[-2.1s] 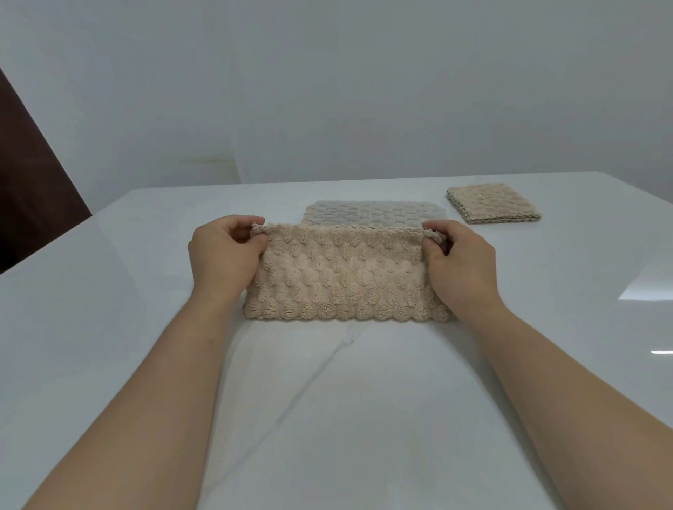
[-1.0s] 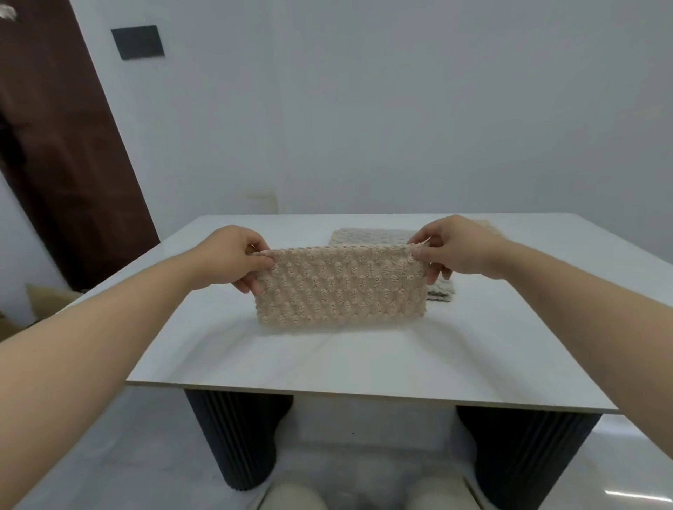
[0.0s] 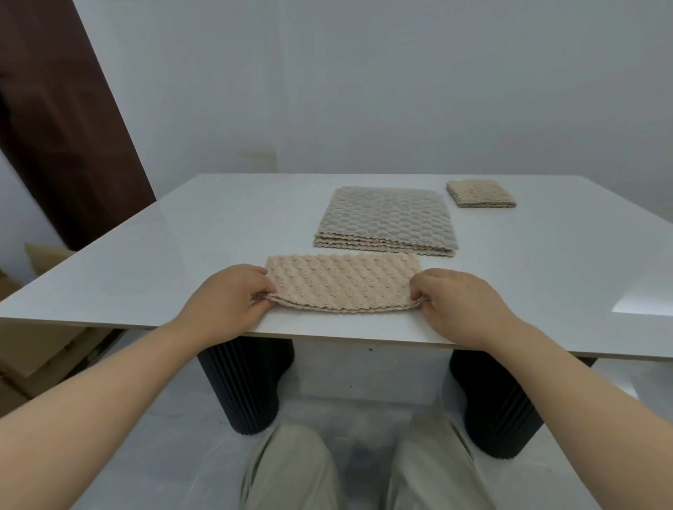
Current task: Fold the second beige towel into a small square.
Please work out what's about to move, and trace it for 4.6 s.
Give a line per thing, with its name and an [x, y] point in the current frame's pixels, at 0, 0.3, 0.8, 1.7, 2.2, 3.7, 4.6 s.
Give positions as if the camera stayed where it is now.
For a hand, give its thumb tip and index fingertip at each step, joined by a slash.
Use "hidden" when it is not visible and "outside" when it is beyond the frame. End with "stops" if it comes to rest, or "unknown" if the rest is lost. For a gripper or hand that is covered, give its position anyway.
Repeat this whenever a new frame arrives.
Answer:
beige textured towel: [343, 282] [344, 284] [341, 284] [343, 287] [344, 287] [362, 282] [402, 291]
left hand: [269, 302]/[273, 297] [273, 307]/[274, 305] [314, 250]/[317, 238] [300, 270]/[287, 251] [333, 270]/[327, 251] [385, 296]/[350, 258] [432, 341]/[389, 261]
right hand: [431, 299]/[415, 298] [431, 301]/[418, 304] [369, 260]/[369, 256] [391, 268]/[405, 253] [357, 271]/[364, 253] [409, 269]/[417, 273] [418, 226]/[426, 250]

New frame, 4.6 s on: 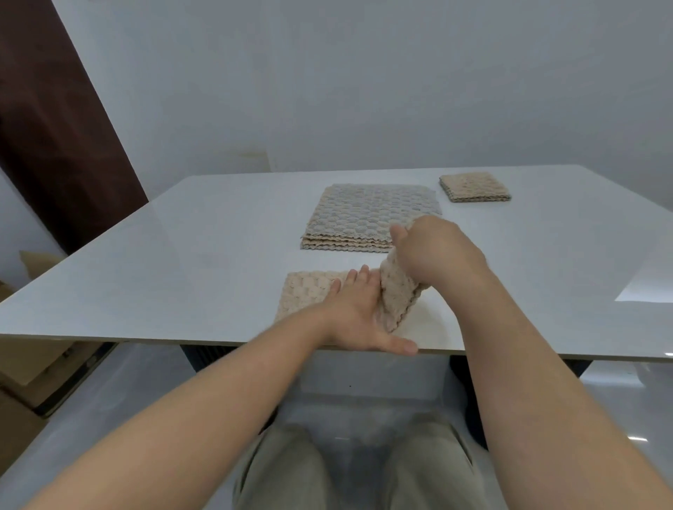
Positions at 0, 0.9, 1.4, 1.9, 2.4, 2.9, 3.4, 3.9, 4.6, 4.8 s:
beige textured towel: [387, 294] [346, 286] [336, 289] [327, 291] [322, 304] [324, 213] [330, 219] [331, 219] [343, 223] [347, 223]
left hand: [418, 347]/[375, 263] [314, 254]/[309, 274] [300, 276]/[297, 274] [297, 264]/[295, 266] [296, 269]/[291, 279] [301, 177]/[311, 162] [301, 189]/[296, 177] [301, 195]/[294, 195] [322, 188]/[308, 180] [325, 193]/[331, 200]
right hand: [401, 227]/[409, 252] [308, 301]/[310, 293] [300, 311]/[293, 309] [289, 335]/[284, 330] [347, 265]/[355, 269] [344, 187]/[356, 202] [350, 193]/[369, 205] [354, 187]/[367, 197] [365, 187]/[370, 190] [369, 185]/[372, 188]

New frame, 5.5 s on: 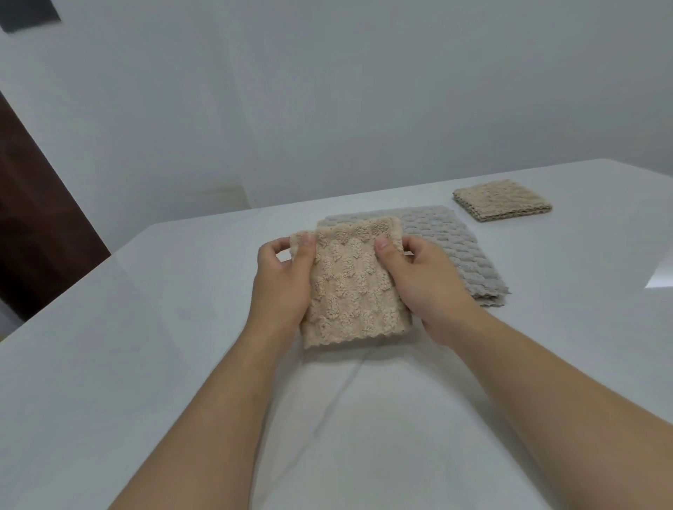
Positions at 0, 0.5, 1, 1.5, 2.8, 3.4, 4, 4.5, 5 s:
beige textured towel: [352, 282] [345, 266] [346, 267] [358, 267] [337, 268] [340, 261] [354, 258] [352, 257] [349, 258]
left hand: [310, 232]/[296, 238] [313, 260]/[316, 241] [316, 258]/[311, 243] [346, 259]/[325, 238] [323, 262]/[299, 241] [320, 256]/[302, 232] [331, 263]/[316, 224] [327, 264]/[314, 226] [322, 264]/[308, 229]
right hand: [375, 233]/[373, 250] [382, 243]/[385, 222] [370, 261]/[382, 222] [395, 250]/[394, 238] [380, 272]/[374, 257] [379, 270]/[394, 234] [395, 264]/[379, 261] [408, 274]/[379, 266] [395, 272]/[371, 262]

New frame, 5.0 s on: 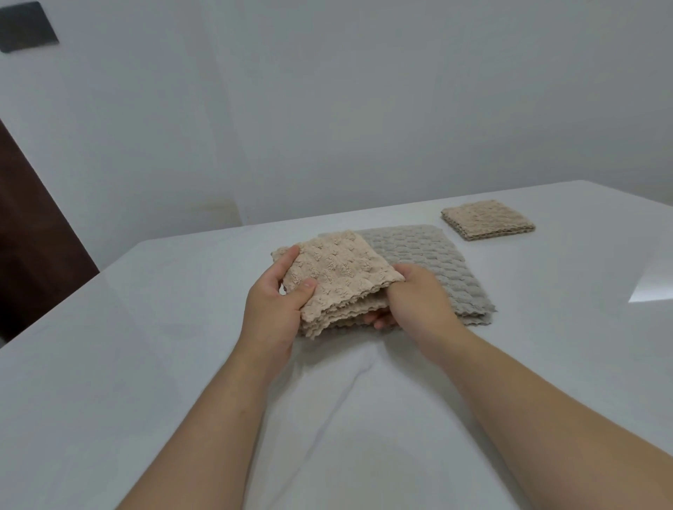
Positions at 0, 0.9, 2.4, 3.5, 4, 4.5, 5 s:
beige textured towel: [340, 278] [351, 286] [354, 301] [569, 292] [571, 293] [581, 301] [566, 298]
left hand: [313, 284]/[300, 249] [328, 271]/[320, 242] [331, 291]/[318, 257] [567, 278]/[520, 247] [560, 283]/[528, 280] [583, 261]/[551, 244] [567, 286]/[527, 262]
right hand: [385, 292]/[362, 281] [388, 248]/[392, 283] [381, 263]/[382, 242] [588, 264]/[575, 248] [590, 260]/[581, 241] [591, 245]/[567, 237] [580, 266]/[560, 257]

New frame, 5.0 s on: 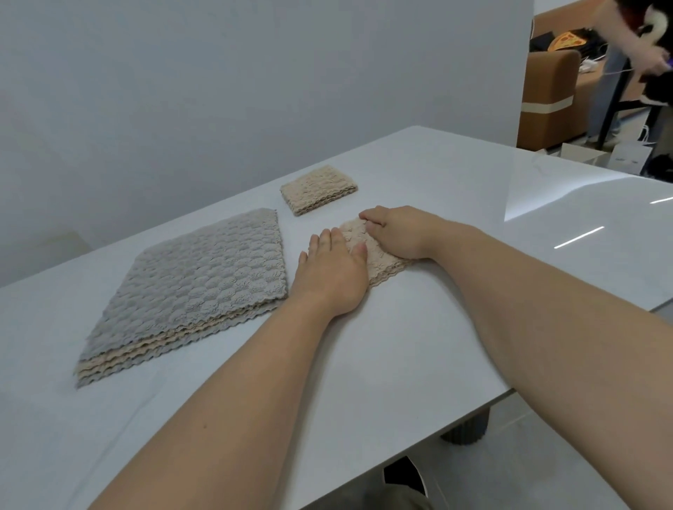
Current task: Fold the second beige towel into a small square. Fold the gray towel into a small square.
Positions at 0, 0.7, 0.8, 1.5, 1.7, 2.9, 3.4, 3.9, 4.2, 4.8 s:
beige textured towel: [373, 252] [385, 242] stops
gray textured towel: [195, 279] [195, 279] [195, 279] [158, 275] [161, 277] [135, 301] [136, 309] [145, 332] [158, 331] [168, 329]
left hand: [357, 244]/[332, 228] [218, 261]/[223, 238] [171, 280]/[178, 258] [114, 337]/[130, 322] [130, 336]/[136, 326] [104, 327]/[66, 301] [65, 332]/[65, 344] [75, 328]/[81, 343] [84, 340]/[84, 324] [96, 340]/[96, 332]
right hand: [370, 221]/[362, 214] [257, 246]/[261, 249] [213, 264]/[217, 266] [147, 327]/[163, 322] [167, 320]/[175, 319] [195, 272]/[182, 248] [177, 270]/[187, 276] [179, 286]/[189, 288] [198, 282]/[205, 278] [204, 297]/[205, 258]

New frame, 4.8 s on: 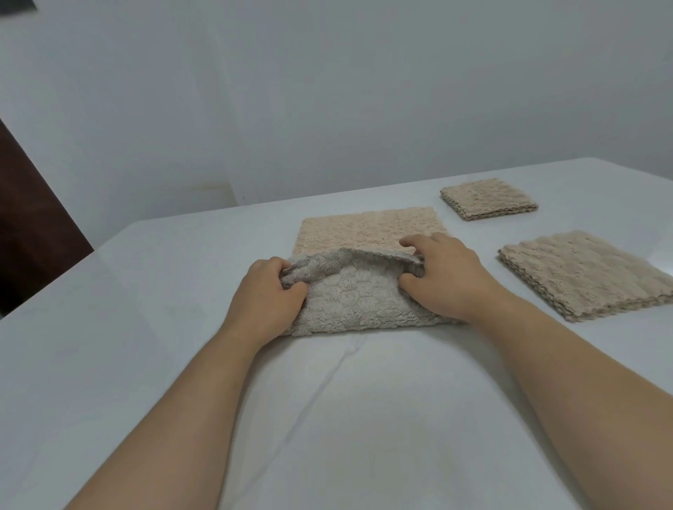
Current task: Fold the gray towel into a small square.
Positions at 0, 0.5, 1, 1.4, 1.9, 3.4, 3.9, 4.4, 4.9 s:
left hand: [297, 282]/[296, 275] [291, 276]/[297, 268] [292, 269]/[299, 263] [292, 279]/[302, 263] [285, 266]/[296, 248] [286, 260]/[271, 234] [277, 241]/[260, 242] [276, 245]/[267, 241] [267, 240]/[267, 245]
right hand: [401, 273]/[401, 237] [400, 277]/[400, 257] [408, 276]/[402, 256] [423, 267]/[409, 253] [422, 240]/[425, 249] [440, 236]/[445, 208] [425, 231]/[435, 214] [434, 225]/[430, 222] [429, 230]/[433, 221]

